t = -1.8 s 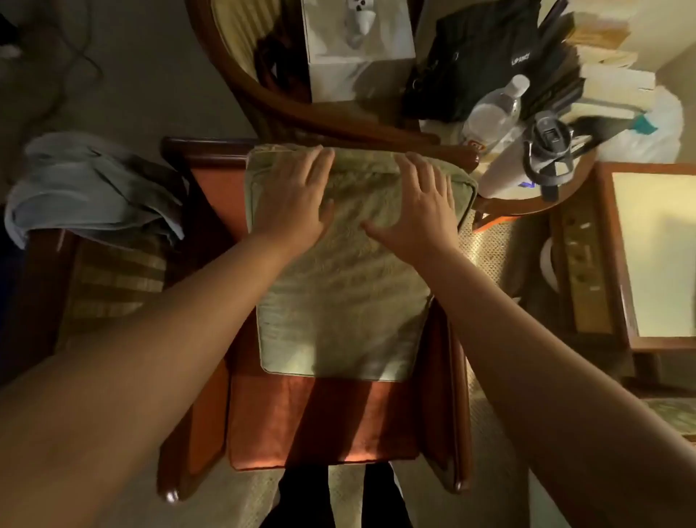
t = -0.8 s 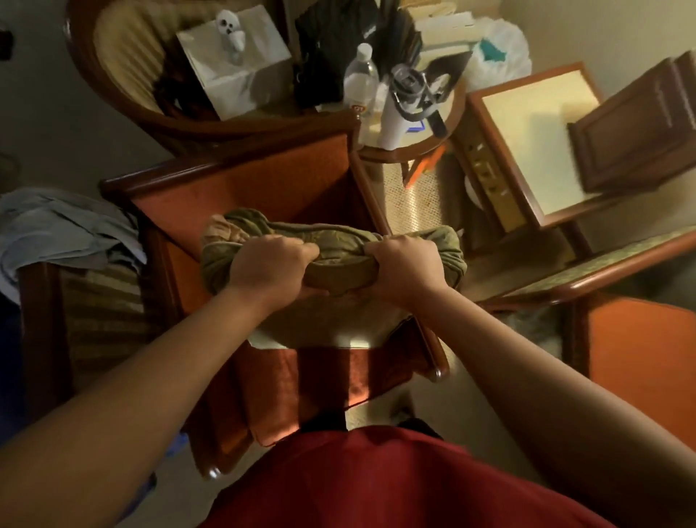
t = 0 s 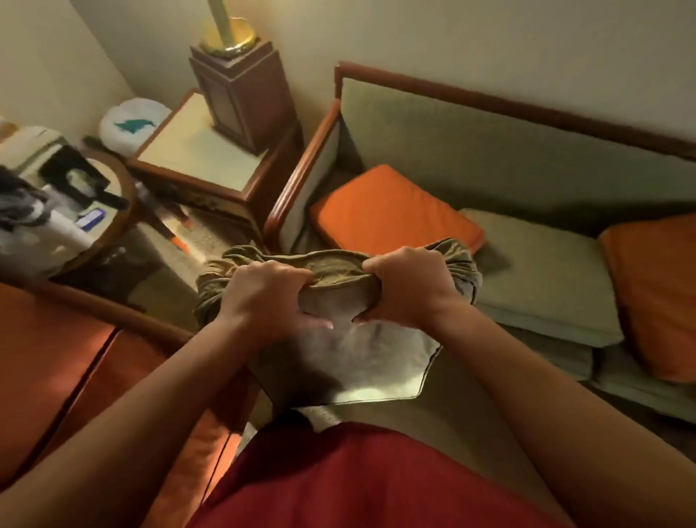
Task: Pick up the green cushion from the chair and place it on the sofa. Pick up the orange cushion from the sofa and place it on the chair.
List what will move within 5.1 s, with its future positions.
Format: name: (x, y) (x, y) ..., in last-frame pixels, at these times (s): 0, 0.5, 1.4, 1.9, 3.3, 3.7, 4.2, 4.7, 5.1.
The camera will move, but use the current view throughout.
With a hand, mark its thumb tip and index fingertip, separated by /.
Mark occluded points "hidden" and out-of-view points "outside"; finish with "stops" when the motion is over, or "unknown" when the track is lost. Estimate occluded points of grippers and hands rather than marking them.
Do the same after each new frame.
green patterned cushion: (339, 330) (514, 240) (592, 223) (544, 247) stops
orange cushion: (389, 216) (389, 216) (389, 216) (389, 216) (395, 227) (391, 211) (420, 149) (448, 144) (415, 263)
left hand: (343, 330)/(307, 296) (534, 229)/(511, 196) (622, 174)/(601, 157) (555, 213)/(544, 194) (414, 192)/(405, 189) (417, 181)/(398, 182) (421, 122)/(395, 133) (428, 117)/(399, 140) (377, 245)/(339, 275)
right hand: (349, 325)/(377, 288) (532, 235)/(563, 218) (620, 179)/(638, 166) (566, 223)/(583, 208) (413, 198)/(439, 208) (412, 185)/(429, 206) (427, 148)/(443, 151) (456, 117)/(463, 126) (396, 209)/(410, 202)

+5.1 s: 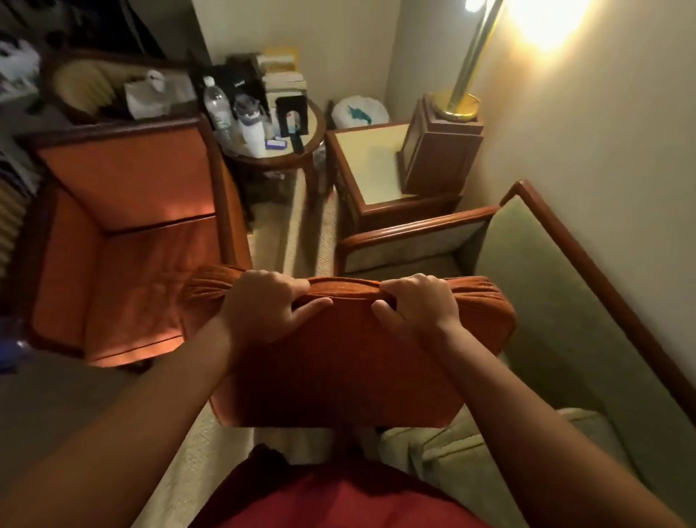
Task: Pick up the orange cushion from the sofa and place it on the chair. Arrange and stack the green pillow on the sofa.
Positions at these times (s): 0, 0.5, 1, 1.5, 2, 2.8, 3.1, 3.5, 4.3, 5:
orange cushion: (343, 348) (53, 364) outside outside (40, 95) (93, 134) (93, 138) (202, 208) (202, 208) hidden
left hand: (327, 304)/(297, 299) (85, 321)/(52, 329) outside (21, 116)/(10, 136) (59, 134)/(46, 118) (98, 174)/(88, 143) (100, 169)/(89, 137) (90, 118)/(93, 92) (309, 293)/(348, 261) (533, 440)/(570, 428)
right hand: (373, 299)/(394, 308) (135, 299)/(169, 300) (53, 200)/(79, 206) (50, 116)/(79, 123) (106, 119)/(102, 109) (148, 163)/(141, 133) (139, 157)/(139, 130) (124, 125)/(150, 101) (323, 331)/(380, 336) (525, 492)/outside

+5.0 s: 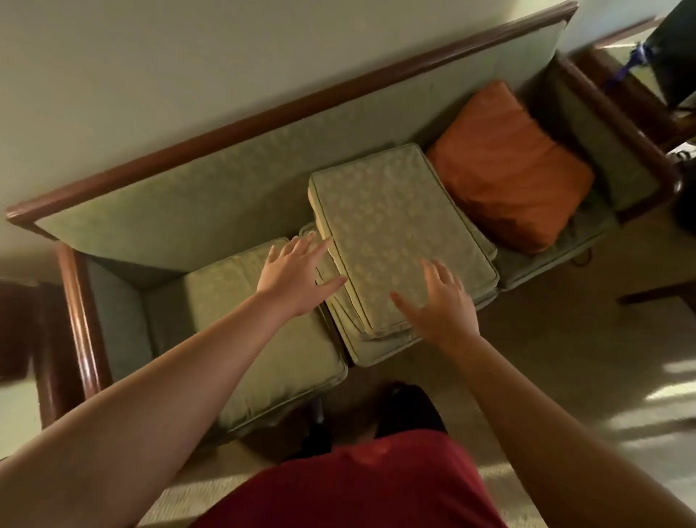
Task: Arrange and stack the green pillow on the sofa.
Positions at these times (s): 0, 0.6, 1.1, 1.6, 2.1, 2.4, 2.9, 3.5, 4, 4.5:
green patterned cushion: (394, 237) (394, 237) (388, 249) (386, 238) (322, 240) (251, 257) (197, 243) (195, 230) (180, 246) (180, 246)
left hand: (348, 276)/(330, 235) (407, 207)/(402, 186) (448, 210)/(445, 199) (452, 188)/(431, 183) (326, 176)/(302, 178) (206, 238)/(190, 211) (158, 260)/(138, 241) (137, 240)/(108, 189) (182, 214)/(150, 171) (349, 249)/(329, 212)
right hand: (392, 289)/(423, 254) (431, 211)/(450, 195) (445, 217)/(462, 231) (440, 195)/(450, 215) (325, 192)/(348, 200) (224, 215)/(251, 201) (203, 235)/(198, 222) (198, 212)/(179, 172) (216, 208)/(209, 163) (426, 234)/(421, 191)

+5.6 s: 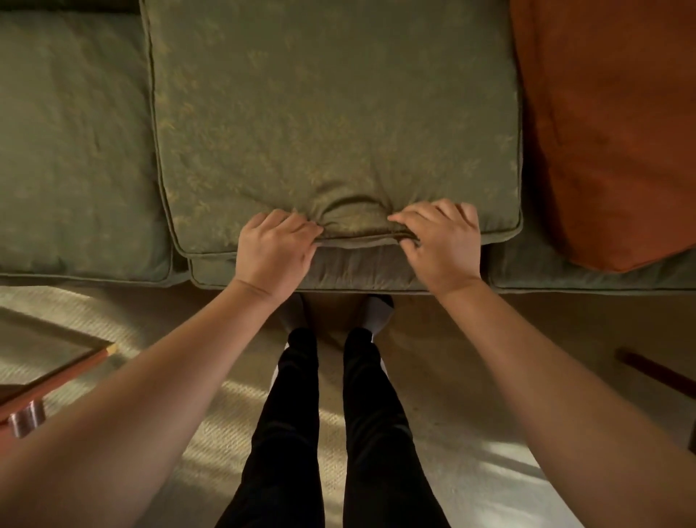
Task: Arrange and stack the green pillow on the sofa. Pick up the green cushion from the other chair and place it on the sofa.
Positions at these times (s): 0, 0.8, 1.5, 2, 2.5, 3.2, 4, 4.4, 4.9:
green patterned cushion: (337, 120) outside outside outside stops
left hand: (310, 239)/(312, 230) outside outside unknown
right hand: (409, 236)/(397, 216) outside outside unknown

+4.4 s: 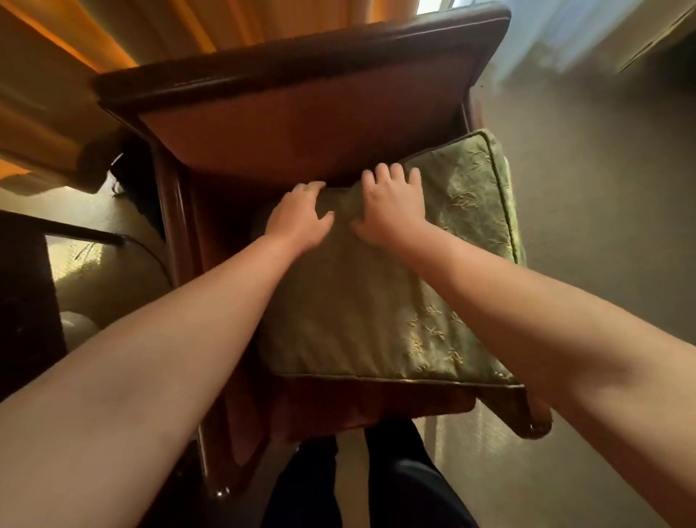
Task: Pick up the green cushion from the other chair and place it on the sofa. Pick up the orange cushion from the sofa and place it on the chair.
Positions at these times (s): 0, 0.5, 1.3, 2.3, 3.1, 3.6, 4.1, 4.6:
green patterned cushion: (386, 272) (395, 291) (366, 408) outside outside outside outside outside
left hand: (331, 213)/(319, 185) (348, 200)/(337, 204) (365, 497)/(325, 454) unknown
right hand: (353, 221)/(372, 184) (351, 200)/(379, 197) (374, 502)/(421, 469) unknown

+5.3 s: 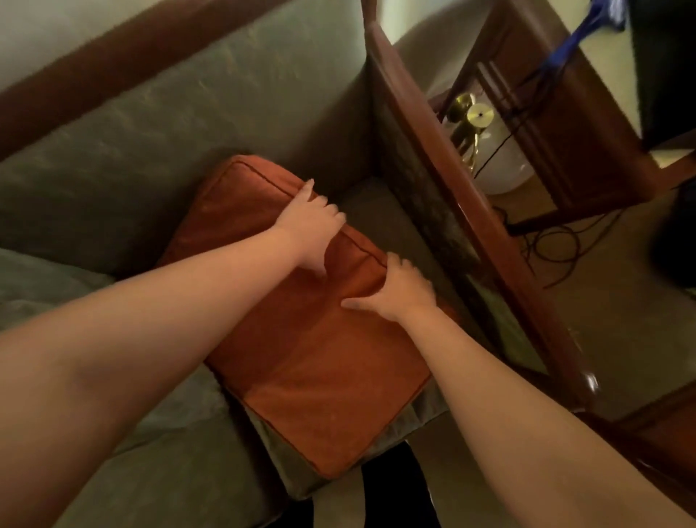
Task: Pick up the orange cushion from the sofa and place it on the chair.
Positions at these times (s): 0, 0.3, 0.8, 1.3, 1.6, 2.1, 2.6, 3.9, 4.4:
orange cushion: (310, 316) (312, 327) (317, 430) outside outside hidden hidden outside outside
left hand: (327, 276)/(341, 213) (334, 288)/(352, 225) (319, 421)/(314, 351) outside unknown
right hand: (341, 299)/(393, 250) (343, 308)/(380, 285) (338, 436)/(374, 406) outside unknown

